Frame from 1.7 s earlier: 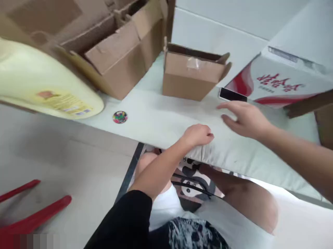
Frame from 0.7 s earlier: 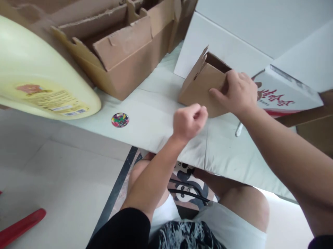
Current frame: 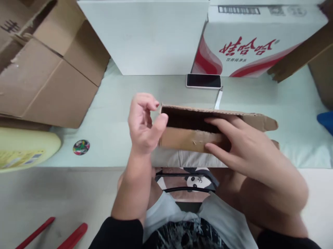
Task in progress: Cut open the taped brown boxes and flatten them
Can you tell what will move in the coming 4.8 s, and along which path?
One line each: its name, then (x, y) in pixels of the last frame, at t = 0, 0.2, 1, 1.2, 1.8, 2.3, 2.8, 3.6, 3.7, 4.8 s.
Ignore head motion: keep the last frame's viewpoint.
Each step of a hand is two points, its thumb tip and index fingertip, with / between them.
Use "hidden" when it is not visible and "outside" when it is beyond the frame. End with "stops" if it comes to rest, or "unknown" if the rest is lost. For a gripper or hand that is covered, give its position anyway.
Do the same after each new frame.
small brown cardboard box: (206, 129) (218, 121) (222, 128) (219, 123) (213, 123) (221, 121) (213, 127) (208, 121) (209, 119) (209, 103)
left hand: (165, 114)/(159, 115) (168, 111)/(164, 114) (178, 117)/(173, 123) (176, 113)/(180, 107) (190, 121)/(173, 102) (165, 106)/(174, 104) (194, 140)/(191, 125) (182, 146)/(183, 116) (181, 146)/(180, 114) (181, 114)/(176, 104)
right hand: (209, 138)/(208, 131) (214, 144)/(219, 144) (222, 141)/(215, 144) (229, 142)/(220, 148) (285, 120)/(274, 120) (266, 132)/(227, 119) (229, 118)/(231, 117) (241, 112)/(233, 109) (250, 110)/(233, 109) (217, 124)/(208, 121)

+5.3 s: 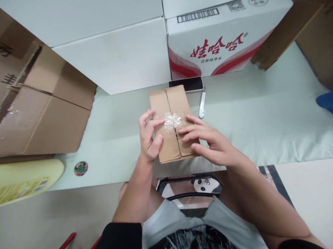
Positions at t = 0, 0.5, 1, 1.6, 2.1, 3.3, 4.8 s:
small brown cardboard box: (173, 123) (176, 132) (175, 131) (176, 131) stops
white utility knife: (202, 103) (203, 103) (198, 109) (215, 110) (221, 123) (223, 124) (218, 146)
left hand: (162, 135)/(164, 123) (163, 140)/(165, 132) (162, 141)/(166, 132) (163, 140)/(166, 132) (163, 141)/(166, 132) (164, 140)/(167, 132) (171, 140)/(174, 132)
right hand: (188, 148)/(181, 148) (195, 126)/(195, 120) (202, 118)/(198, 110) (213, 114)/(210, 108) (211, 125)/(216, 122) (214, 125)/(218, 125) (195, 138)/(197, 136)

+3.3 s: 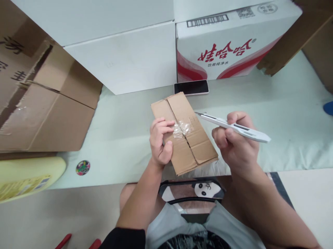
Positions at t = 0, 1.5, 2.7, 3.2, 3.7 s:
small brown cardboard box: (184, 132) (183, 130) (187, 131) (163, 127) (169, 123)
white utility knife: (234, 127) (230, 149) hidden (217, 115) (214, 115)
left hand: (171, 141)/(174, 133) (178, 142)/(181, 133) (175, 142)/(177, 133) (140, 126)/(139, 128) (142, 121)/(145, 121)
right hand: (225, 128)/(228, 128) (204, 140)/(207, 138) unknown

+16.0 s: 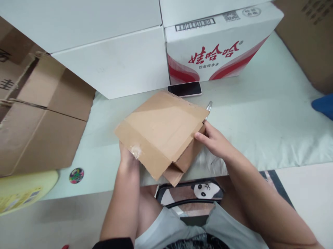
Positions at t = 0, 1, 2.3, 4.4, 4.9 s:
small brown cardboard box: (162, 135) (163, 114) (164, 125) hidden (270, 48)
left hand: (132, 129)/(134, 130) (126, 127)/(134, 126) (112, 127)/(124, 119) (121, 132)/(134, 142) (123, 129)/(137, 138)
right hand: (193, 132)/(189, 118) (185, 142)/(196, 109) (206, 118)/(213, 107) unknown

